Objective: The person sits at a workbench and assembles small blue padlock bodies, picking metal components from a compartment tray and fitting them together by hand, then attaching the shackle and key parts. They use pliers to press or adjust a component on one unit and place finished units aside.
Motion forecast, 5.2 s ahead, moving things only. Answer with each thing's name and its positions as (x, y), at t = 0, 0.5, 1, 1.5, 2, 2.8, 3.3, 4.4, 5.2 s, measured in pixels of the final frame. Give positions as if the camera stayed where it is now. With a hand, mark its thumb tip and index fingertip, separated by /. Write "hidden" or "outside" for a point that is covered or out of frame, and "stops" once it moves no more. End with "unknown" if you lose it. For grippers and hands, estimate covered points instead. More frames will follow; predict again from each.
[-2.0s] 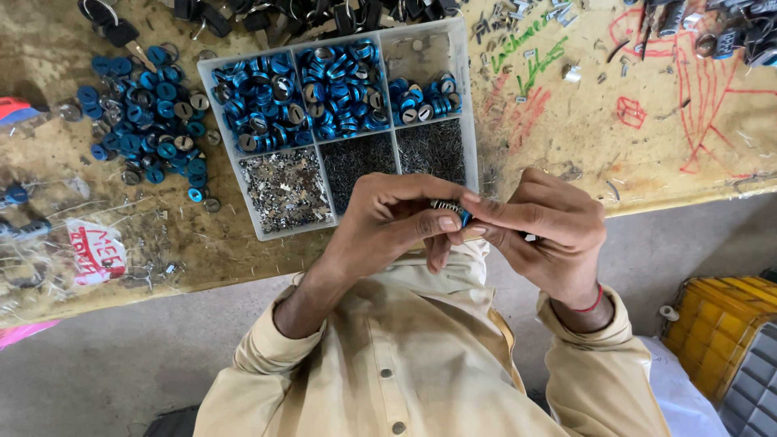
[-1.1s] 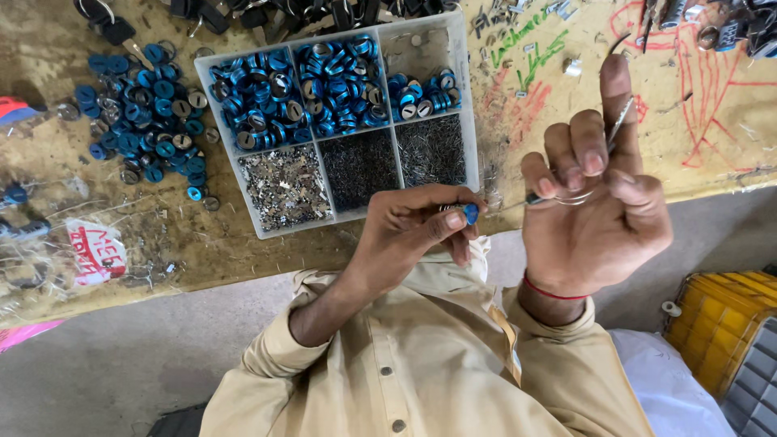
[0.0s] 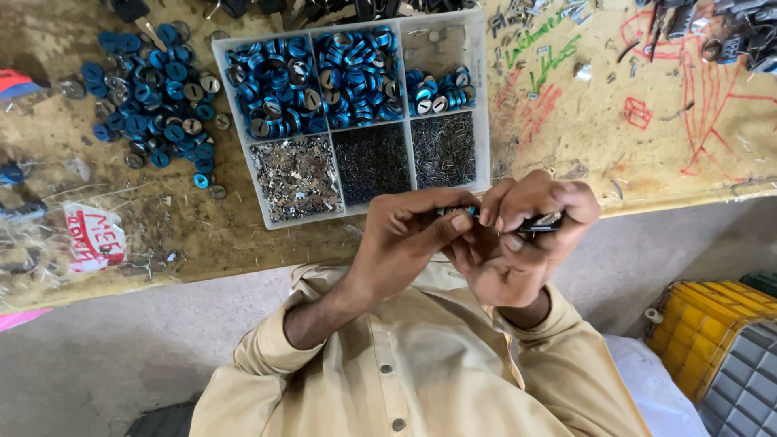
blue-capped lock cylinder: (459, 214) (460, 214) (460, 227) (444, 227) (407, 240) (421, 209) (418, 205) (417, 228) (436, 259)
black-headed keys on ring: (534, 225) (491, 212) (496, 226) (473, 234) (567, 191) (522, 205) (474, 219) (457, 235) (466, 239)
left hand: (462, 218)/(480, 201) (466, 228)/(468, 190) (469, 250)/(476, 204) (444, 240)/(451, 213) (403, 246)/(421, 227) (418, 210)/(436, 193) (423, 212)/(432, 188) (427, 244)/(434, 214) (437, 276)/(444, 242)
right hand: (514, 232)/(565, 193) (469, 227)/(493, 187) (475, 225)/(498, 205) (471, 232)/(465, 219) (598, 163)/(583, 146) (494, 199)/(583, 176) (442, 206)/(453, 194) (451, 246)/(451, 223) (471, 247)/(457, 246)

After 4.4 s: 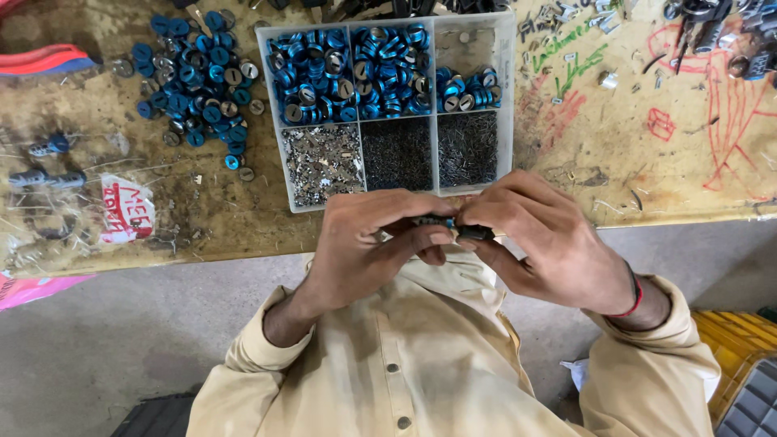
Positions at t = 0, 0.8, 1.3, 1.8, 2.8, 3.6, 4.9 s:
blue-capped lock cylinder: (436, 222) (453, 253) (456, 241) (459, 231) (457, 239) (445, 232) (431, 229)
black-headed keys on ring: (475, 232) (483, 236) (489, 238) (494, 231) (489, 243) hidden hidden
silver metal sleeve: (608, 79) (608, 79) (608, 79) (612, 79) (489, 227) hidden hidden
left hand: (445, 239)/(453, 209) (453, 270)/(464, 235) (467, 259)/(476, 219) (472, 257)/(483, 216) (469, 266)/(473, 222) (455, 251)/(463, 211) (440, 248)/(441, 203)
right hand: (467, 243)/(470, 218) (487, 246)/(474, 242) (491, 233)/(504, 209) (610, 95)/(616, 86) (484, 213)/(482, 205) (459, 236)/(464, 212) (470, 248)/(453, 219)

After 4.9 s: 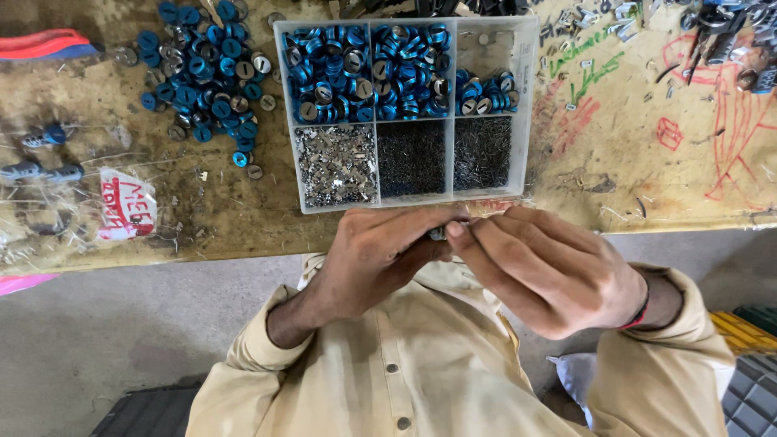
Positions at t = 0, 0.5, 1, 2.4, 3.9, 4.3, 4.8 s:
left hand: (449, 251)/(454, 208) (446, 240)/(466, 204) (447, 235)/(465, 201) (438, 238)/(459, 206) (441, 251)/(458, 214) (443, 249)/(452, 205) (434, 237)/(451, 200)
right hand: (481, 253)/(468, 225) (473, 244)/(461, 213) (480, 246)/(456, 214) (469, 252)/(460, 223) (497, 241)/(477, 223) (486, 257)/(466, 224) (486, 245)/(463, 220)

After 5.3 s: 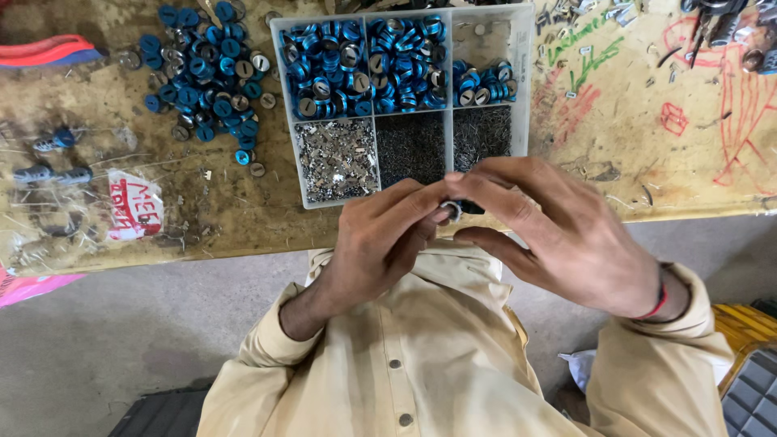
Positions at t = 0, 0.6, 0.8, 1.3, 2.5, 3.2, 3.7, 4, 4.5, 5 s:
blue-capped lock cylinder: hidden (445, 211) (445, 216) (451, 221) (515, 193) (521, 217) (513, 219) (499, 206) (495, 211) (491, 212)
black-headed keys on ring: hidden (466, 211) (468, 218) (473, 224) (549, 206) (546, 246) (534, 253) (519, 239) (514, 242) (510, 236)
silver metal sleeve: (450, 210) (430, 205) (431, 207) (438, 220) (403, 186) (508, 238) (490, 225) (494, 227) (492, 206) (498, 207)
left hand: (438, 213)/(455, 181) (428, 204)/(449, 189) (428, 208)/(448, 190) (435, 216)/(455, 191) (412, 189)/(426, 138) (489, 230)/(505, 214) (475, 220)/(485, 203) (480, 231)/(489, 219) (473, 192)/(483, 178) (481, 210)/(495, 182)
right hand: (468, 241)/(466, 188) (470, 222)/(468, 197) (464, 232)/(469, 202) (464, 223)/(474, 207) (529, 200)/(548, 183) (518, 228)/(553, 223) (506, 235)/(548, 229) (495, 222)/(532, 216) (489, 226)/(524, 217) (487, 223)/(522, 209)

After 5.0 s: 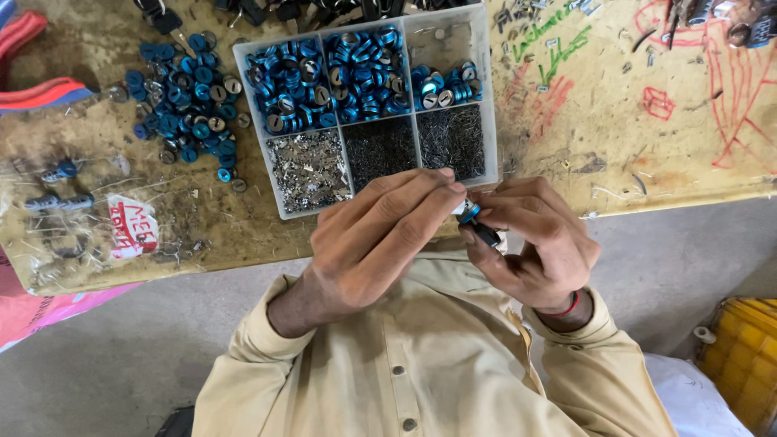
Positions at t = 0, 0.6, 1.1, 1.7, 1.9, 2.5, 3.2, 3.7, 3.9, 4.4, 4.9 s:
black-headed keys on ring: (487, 234) (492, 217) (493, 220) (488, 208) (491, 208) (507, 203) (502, 207) (500, 210) (499, 205) (492, 211) (523, 206)
silver metal sleeve: (459, 206) hidden hidden (448, 197) (448, 197) (454, 202) (453, 202) (448, 213) (447, 209) (441, 208) (412, 187)
left hand: (446, 210)/(451, 181) (437, 221)/(451, 176) (442, 225)/(460, 184) (438, 192)/(446, 172) (443, 197)/(453, 173) (439, 201)/(449, 173) (441, 207)/(453, 173) (440, 211)/(452, 190) (440, 211)/(449, 190) (431, 208)/(443, 183) (394, 176)/(404, 167)
right hand: (465, 223)/(495, 206) (473, 213)/(495, 193) (473, 217)/(496, 196) (470, 208)/(493, 187) (477, 206)/(493, 183) (487, 196)/(506, 181) (481, 203)/(501, 189) (479, 205)/(496, 191) (481, 199)/(497, 185) (472, 204)/(483, 185) (497, 198)/(509, 183)

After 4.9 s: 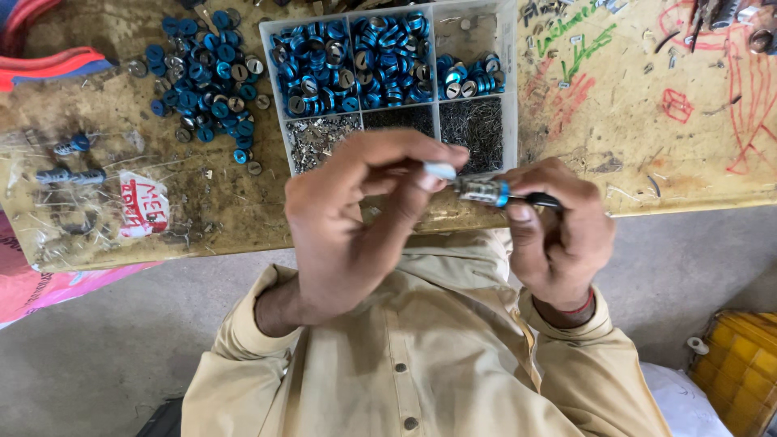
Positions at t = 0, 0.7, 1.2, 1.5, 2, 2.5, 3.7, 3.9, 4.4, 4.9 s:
blue-capped lock cylinder: (483, 192) (641, 132) (556, 161) (534, 170) (775, 160) (649, 167) (593, 203) (585, 192) (557, 180) (554, 184)
black-headed keys on ring: (541, 200) (676, 152) (600, 178) (574, 183) outside (695, 188) (632, 212) (622, 205) (596, 201) (587, 210)
silver metal sleeve: (439, 171) (561, 121) (620, 96) (620, 96) (620, 96) hidden (621, 183) (601, 173) (564, 151) (566, 160)
left hand: (418, 162)/(430, 152) (573, 113)/(604, 61) (564, 167)/(559, 170) (546, 176)/(550, 168) (539, 153)/(544, 126) (586, 116)/(611, 90) (600, 195)/(630, 167) (576, 186)/(607, 160) (546, 172)/(571, 137) (538, 185)/(562, 149)
right hand: (514, 192)/(528, 177) (668, 147)/(664, 148) (576, 162)/(591, 154) (562, 175)/(573, 164) outside/(735, 180) (677, 179)/(691, 182) (601, 199)/(631, 191) (590, 195)/(620, 187) (567, 182)/(597, 176) (566, 185)/(588, 186)

